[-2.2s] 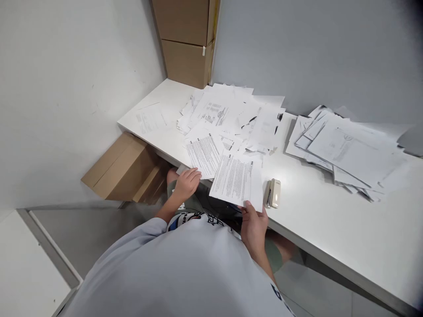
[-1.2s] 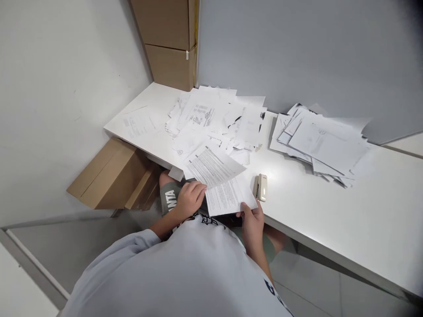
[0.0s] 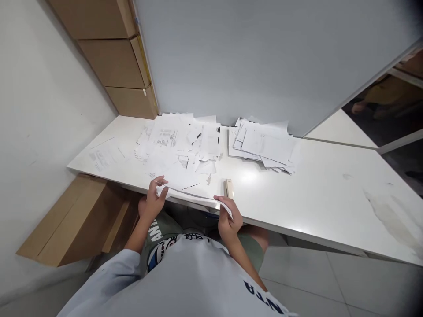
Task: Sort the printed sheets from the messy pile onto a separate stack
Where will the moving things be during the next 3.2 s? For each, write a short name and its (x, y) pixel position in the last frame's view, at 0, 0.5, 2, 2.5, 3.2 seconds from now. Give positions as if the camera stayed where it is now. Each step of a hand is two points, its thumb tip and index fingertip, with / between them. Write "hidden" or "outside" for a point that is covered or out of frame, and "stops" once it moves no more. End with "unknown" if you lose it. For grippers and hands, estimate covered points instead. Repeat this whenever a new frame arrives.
sheets with dense printed text: (193, 196) (193, 193) (228, 225) (258, 240) (264, 236)
left hand: (166, 187)/(164, 179) (169, 189)/(169, 189) (200, 213)/(197, 214) (216, 211)/(216, 209) (234, 213)/(239, 199)
right hand: (222, 207)/(216, 201) (221, 199)/(216, 197) (249, 237)/(244, 231) (283, 256)/(279, 245) (288, 247)/(285, 241)

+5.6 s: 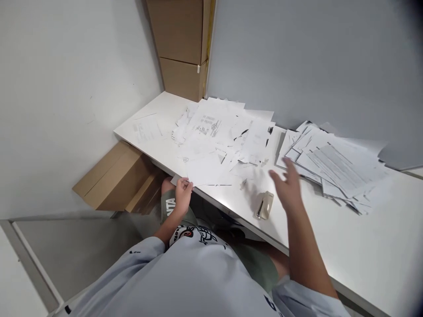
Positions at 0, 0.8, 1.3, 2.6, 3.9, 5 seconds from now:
sheets with half-page text: hidden (223, 156) (257, 139) (238, 186) (224, 186) (252, 238)
left hand: (192, 181)/(188, 181) (184, 191)/(185, 189) (202, 198)/(207, 202) (204, 192)/(198, 180) (192, 178)/(189, 176) (217, 190)/(225, 187)
right hand: (259, 170)/(268, 157) (242, 152)/(243, 154) (291, 145)/(288, 135) (244, 208)/(241, 203) (240, 203)/(237, 195) (276, 247)/(271, 242)

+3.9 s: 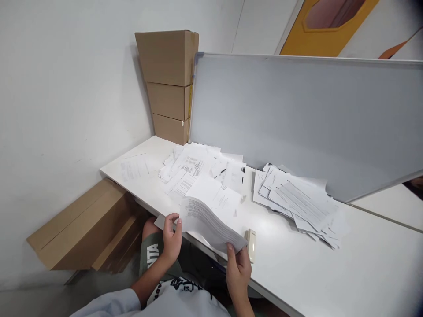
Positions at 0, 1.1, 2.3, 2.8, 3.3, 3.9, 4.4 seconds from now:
beige stapler: (251, 245) (251, 245) (255, 231) (255, 230) (256, 236) (255, 245) (255, 253)
sheets with half-page text: (211, 226) (248, 294) (278, 300) (277, 292) (308, 295) (344, 209) (313, 202)
left hand: (180, 218)/(177, 216) (203, 231)/(212, 227) (265, 250)/(265, 234) (262, 249)/(264, 233) (262, 248)/(266, 232) (263, 266)/(264, 232) (264, 279)/(265, 236)
right hand: (228, 245)/(225, 237) (274, 304)/(270, 299) outside/(302, 304) (310, 306)/(303, 299) outside (364, 237)/(365, 235) (345, 272)/(372, 268)

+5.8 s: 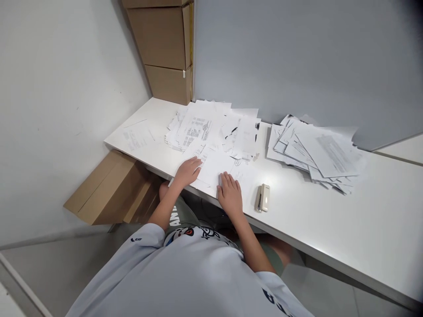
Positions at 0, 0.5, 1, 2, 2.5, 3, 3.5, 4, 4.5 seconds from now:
beige stapler: (263, 198) (263, 198) (263, 198) (263, 198) (263, 198) (263, 198) (263, 198) (266, 188) (266, 192)
sheets with round seal: (226, 174) (229, 175) (222, 180) (218, 171) (212, 171) (211, 175) (269, 234) (298, 244) (302, 248)
left hand: (199, 168)/(203, 165) (198, 167)/(200, 157) (200, 168)/(199, 161) (193, 165)/(194, 160) (186, 164)/(188, 160) (178, 167)/(185, 167) (207, 172)/(215, 176) (267, 210)/(277, 200) (270, 222)/(276, 205)
right hand: (220, 186)/(220, 174) (223, 188)/(222, 177) (215, 201)/(216, 186) (233, 181)/(251, 169) (226, 183)/(230, 173) (232, 186)/(226, 187) (294, 249)/(290, 244) (318, 258)/(313, 251) (324, 256)/(321, 252)

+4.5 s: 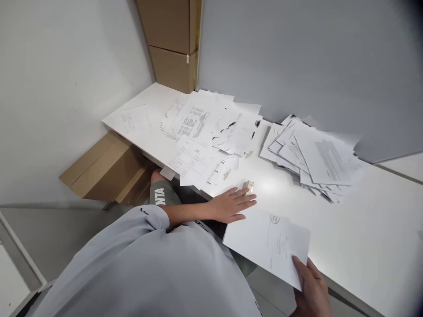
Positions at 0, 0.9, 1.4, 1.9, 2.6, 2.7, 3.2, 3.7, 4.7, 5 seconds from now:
beige stapler: (248, 189) (250, 190) (247, 193) (245, 194) (245, 196) (246, 203) (245, 206) (244, 206) (237, 196) (237, 196)
sheets with round seal: (268, 244) hidden hidden (308, 155) stops
left hand: (245, 217)/(256, 202) (248, 220)/(259, 203) (242, 212)/(257, 210) (241, 213)/(255, 212) (242, 215)/(256, 211) (245, 217)/(256, 203) (248, 219)/(252, 191) (248, 219)/(252, 191) (168, 165)/(166, 160) (170, 174)/(173, 177)

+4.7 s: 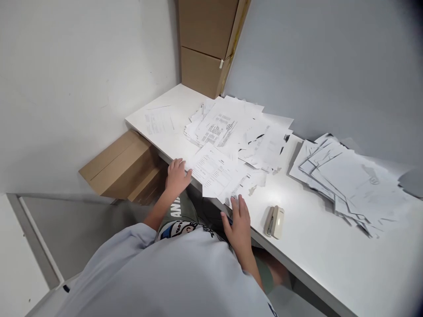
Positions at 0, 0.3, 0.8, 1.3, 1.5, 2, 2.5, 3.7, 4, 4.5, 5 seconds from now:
beige stapler: (274, 222) (274, 222) (274, 222) (274, 222) (274, 222) (274, 222) (274, 222) (274, 222) (274, 222) (274, 222) (301, 228)
printed form sheets: (217, 172) (222, 175) (228, 189) (231, 198) (230, 199) (235, 203) (231, 198) (246, 193) (240, 203) (258, 243) (293, 276)
left hand: (191, 170)/(189, 165) (195, 180)/(197, 184) (197, 183)/(196, 182) (204, 192)/(200, 189) (206, 195)/(199, 197) (191, 183)/(185, 190) (193, 182)/(188, 180) (213, 179)/(212, 177) (211, 180)/(213, 171) (240, 205)/(250, 196) (292, 237)/(297, 226)
right hand: (227, 215)/(231, 201) (232, 212)/(231, 202) (240, 223)/(239, 209) (238, 226)/(245, 212) (242, 227)/(248, 211) (238, 228)/(254, 216) (244, 227)/(241, 211) (267, 203)/(273, 199) (266, 211)/(270, 213) (285, 255)/(288, 252) (327, 294)/(328, 284)

